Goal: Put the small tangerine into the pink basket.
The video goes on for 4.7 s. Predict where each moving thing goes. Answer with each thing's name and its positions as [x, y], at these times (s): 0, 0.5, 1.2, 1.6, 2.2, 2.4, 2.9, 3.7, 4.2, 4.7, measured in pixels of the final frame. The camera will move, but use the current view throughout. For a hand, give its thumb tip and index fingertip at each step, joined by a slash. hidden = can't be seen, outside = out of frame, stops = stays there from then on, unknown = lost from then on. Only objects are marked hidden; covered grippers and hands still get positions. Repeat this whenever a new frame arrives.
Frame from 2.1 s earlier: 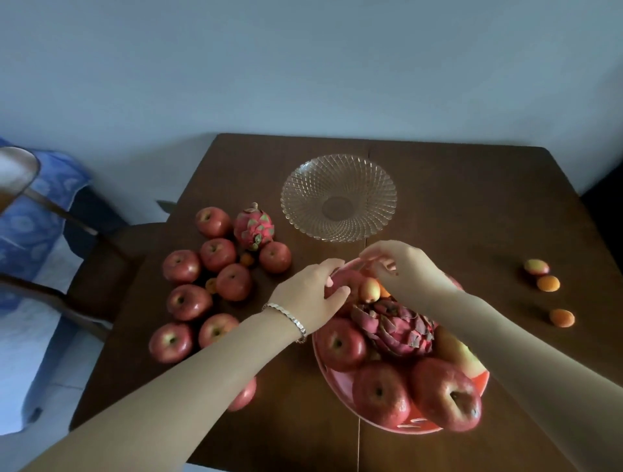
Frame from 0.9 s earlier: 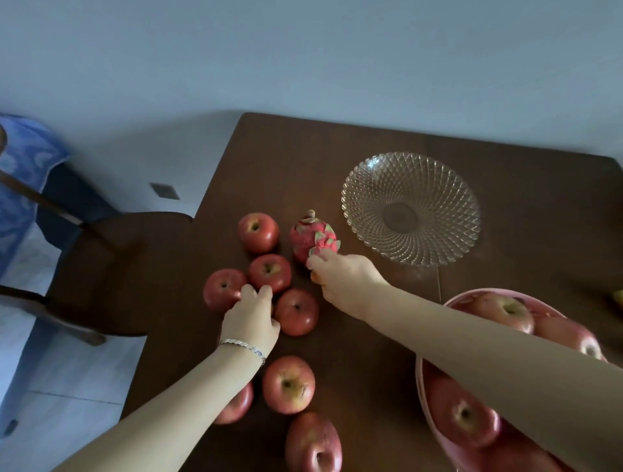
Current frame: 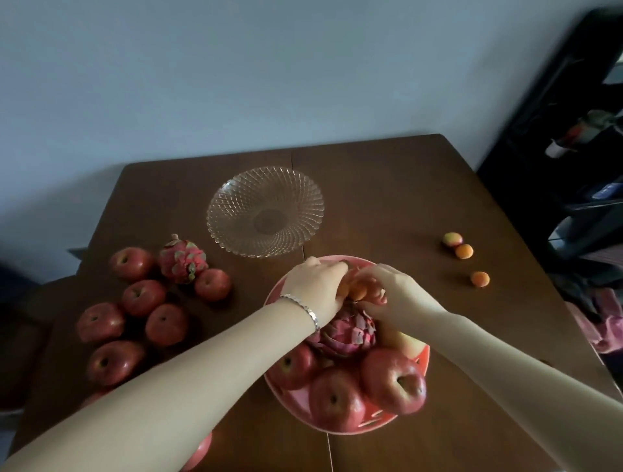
small tangerine: [358, 290] [362, 288] [366, 289] [373, 298] hidden hidden hidden [367, 297] stops
small tangerine: [480, 279] [480, 279] [480, 279] [480, 279] [476, 279] [497, 262] [502, 250] [390, 304] [388, 304] [389, 309]
small tangerine: [464, 251] [464, 251] [464, 251] [464, 251] [464, 251] [464, 251] [464, 246] [362, 323] [391, 325] [394, 340]
small red-yellow plum: [453, 239] [453, 239] [453, 239] [453, 239] [453, 239] hidden hidden hidden hidden [370, 346]
left hand: [344, 288]/[348, 269] [346, 290]/[345, 278] [338, 283]/[339, 273] [360, 277]/[371, 259] [452, 260]/[455, 245] [464, 252]/[473, 230] [471, 246]/[453, 247] [386, 313]/[366, 324] [400, 320]/[387, 327] [387, 363]/[373, 336]
right hand: [360, 305]/[351, 280] [363, 296]/[347, 280] [367, 300]/[366, 282] [386, 299]/[368, 275] [469, 285]/[467, 280] [483, 262]/[481, 267] [485, 247]/[484, 247] [391, 325]/[375, 286] [393, 339]/[379, 312] [403, 345]/[385, 326]

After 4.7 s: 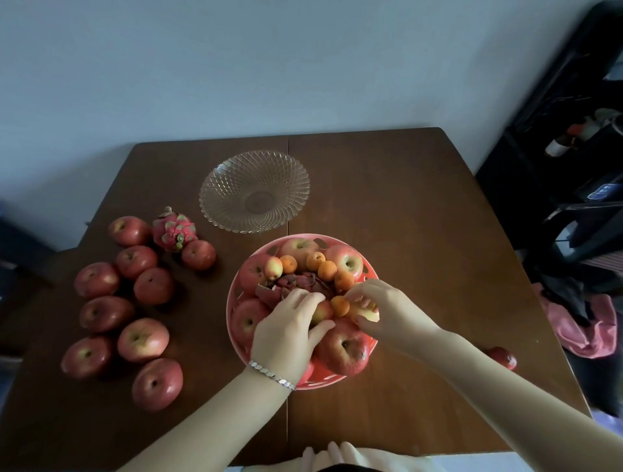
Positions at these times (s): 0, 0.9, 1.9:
dark red plum: [501, 358] [501, 358] [279, 317]
left hand: [334, 328]/[325, 304] [343, 317]/[327, 290] [251, 321]/[258, 292]
right hand: [353, 314]/[339, 296] [398, 303]/[388, 285] [277, 322]/[266, 294]

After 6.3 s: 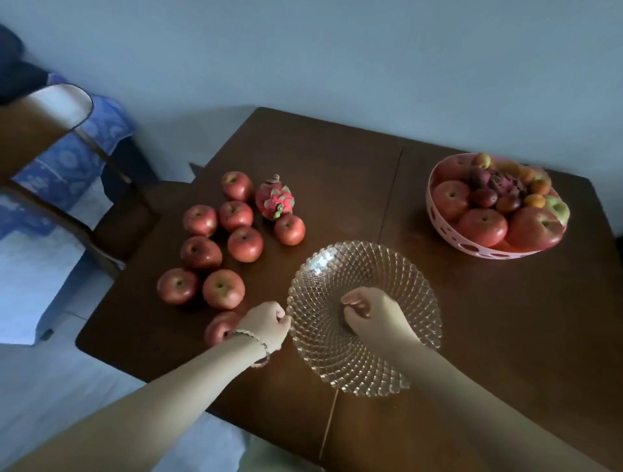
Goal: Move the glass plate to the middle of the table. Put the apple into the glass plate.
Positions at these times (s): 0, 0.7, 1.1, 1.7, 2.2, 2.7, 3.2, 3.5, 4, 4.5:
red apple: [222, 330] [239, 318] [360, 297] [363, 301] [362, 304] [362, 304] [365, 295] [364, 295] [354, 279] [354, 279]
red-yellow apple: [224, 289] [223, 288] [255, 279] [343, 285] [379, 267] [375, 267] [371, 261] stops
small red apple: [289, 230] [289, 230] [289, 230] [289, 230] [289, 230] [289, 230] [289, 230] [289, 230] [289, 230] [304, 227]
red apple: [245, 244] [245, 244] [245, 244] [245, 244] [245, 244] [245, 244] [245, 244] [245, 244] [250, 245] [265, 240]
left hand: [288, 312]/[287, 318] [220, 303]/[245, 270] [258, 308]/[271, 258] [345, 310]/[358, 249] [373, 306]/[354, 283] [369, 307]/[363, 287] [368, 297]/[359, 285] [366, 297]/[350, 290] [257, 258]/[258, 227] [269, 261]/[276, 228]
right hand: [348, 305]/[339, 297] [219, 345]/[245, 299] [339, 306]/[369, 282] [369, 260]/[376, 252] [371, 259]/[385, 260] [369, 258]/[392, 251] [368, 265]/[385, 248] [366, 267]/[391, 257] [296, 229]/[313, 203] [288, 240]/[313, 210]

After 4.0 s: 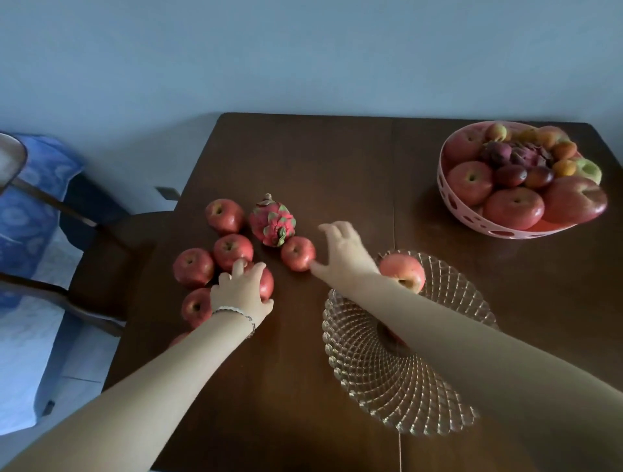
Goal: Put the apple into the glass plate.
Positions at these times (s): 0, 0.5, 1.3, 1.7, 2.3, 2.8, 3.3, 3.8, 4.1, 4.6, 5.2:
red apple: [394, 336] [394, 336] [394, 336] [417, 328] [411, 331] [409, 333] [410, 330] [411, 328] [408, 326] [408, 325] [419, 325]
small red apple: [298, 253] [317, 252] [443, 291] [446, 298] stops
red apple: [257, 282] [275, 276] [366, 306] [366, 303] stops
red apple: [178, 340] [178, 340] [178, 340] [178, 340] [178, 340] [215, 346] [372, 353] [371, 348] [371, 350] stops
dark red apple: [199, 307] [199, 307] [199, 307] [199, 307] [199, 307] [199, 307] [199, 307] [199, 307] [199, 307] [229, 313] [434, 373]
left hand: [271, 297]/[261, 259] [287, 300]/[285, 259] [371, 322]/[376, 276] [371, 325]/[371, 271] [345, 309]/[332, 260] [237, 362]/[194, 334] [384, 378]/[373, 332] [390, 372]/[361, 325] [340, 321]/[316, 294] [255, 326]/[225, 296] [417, 397]/[423, 326]
right hand: [310, 258]/[321, 222] [304, 274]/[324, 230] [437, 318]/[448, 267] [418, 315]/[433, 318] [416, 315]/[422, 321] [417, 313]/[422, 321] [418, 315]/[421, 321] [410, 323]/[421, 323] [408, 320]/[422, 325] [409, 321]/[421, 325] [416, 370]/[424, 350]

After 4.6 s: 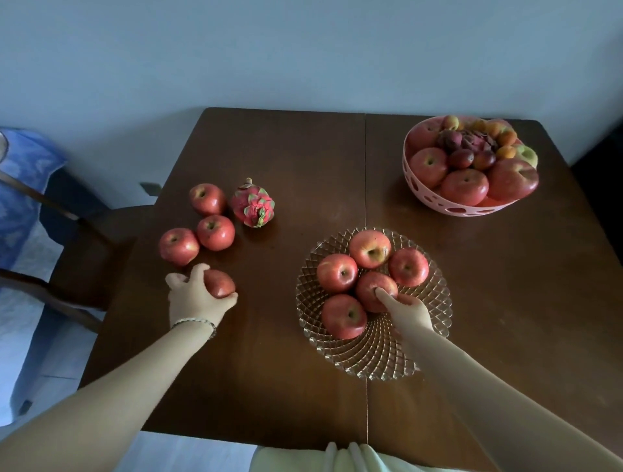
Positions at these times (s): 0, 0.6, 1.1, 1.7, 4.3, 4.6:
dark red apple: [213, 285] [396, 325] [390, 333] stops
red apple: [215, 232] [215, 232] [215, 232] [215, 232] [421, 309] [419, 307]
red apple: [179, 245] [179, 245] [179, 245] [179, 245] [383, 319] [370, 288]
left hand: [237, 295]/[209, 269] [381, 346]/[385, 285] [351, 330]/[358, 297] [261, 270]/[265, 253] [404, 341]/[392, 299] [384, 312]/[378, 262]
right hand: [376, 287]/[388, 293] [378, 321]/[387, 307] [386, 314]/[389, 328] [310, 277]/[311, 268] [414, 319]/[419, 275] [416, 316]/[420, 274]

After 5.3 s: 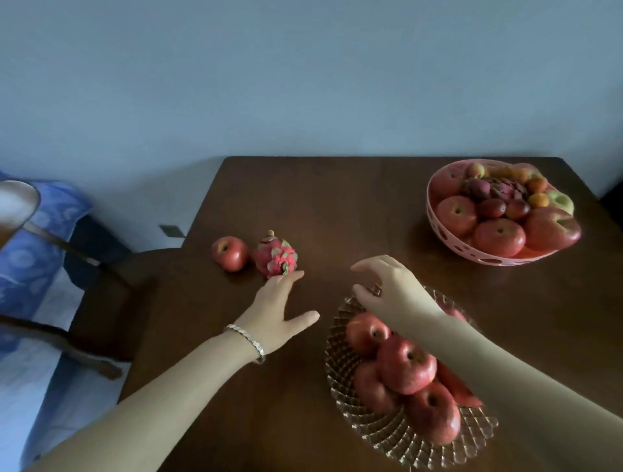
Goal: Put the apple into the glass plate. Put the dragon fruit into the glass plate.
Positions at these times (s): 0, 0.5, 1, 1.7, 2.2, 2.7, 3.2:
dragon fruit with green tips: [275, 257] [269, 248] [343, 231] [479, 310] [468, 292] [465, 315] [468, 345]
red apple: [406, 364] [406, 364] [406, 364] [406, 364] [406, 364] [389, 358] [384, 356]
red apple: [230, 253] [233, 249] [295, 262] [418, 303] [406, 305] [403, 315] [403, 315]
left hand: [316, 313]/[303, 268] [241, 259]/[239, 229] [305, 279]/[294, 238] [434, 328]/[430, 275] [429, 342]/[394, 268] [413, 373]/[384, 285] [412, 360]/[382, 298]
right hand: [354, 286]/[348, 267] [248, 261]/[275, 228] [318, 236]/[345, 198] [462, 305]/[477, 286] [502, 280]/[439, 271] [490, 299]/[426, 292] [461, 327]/[455, 324]

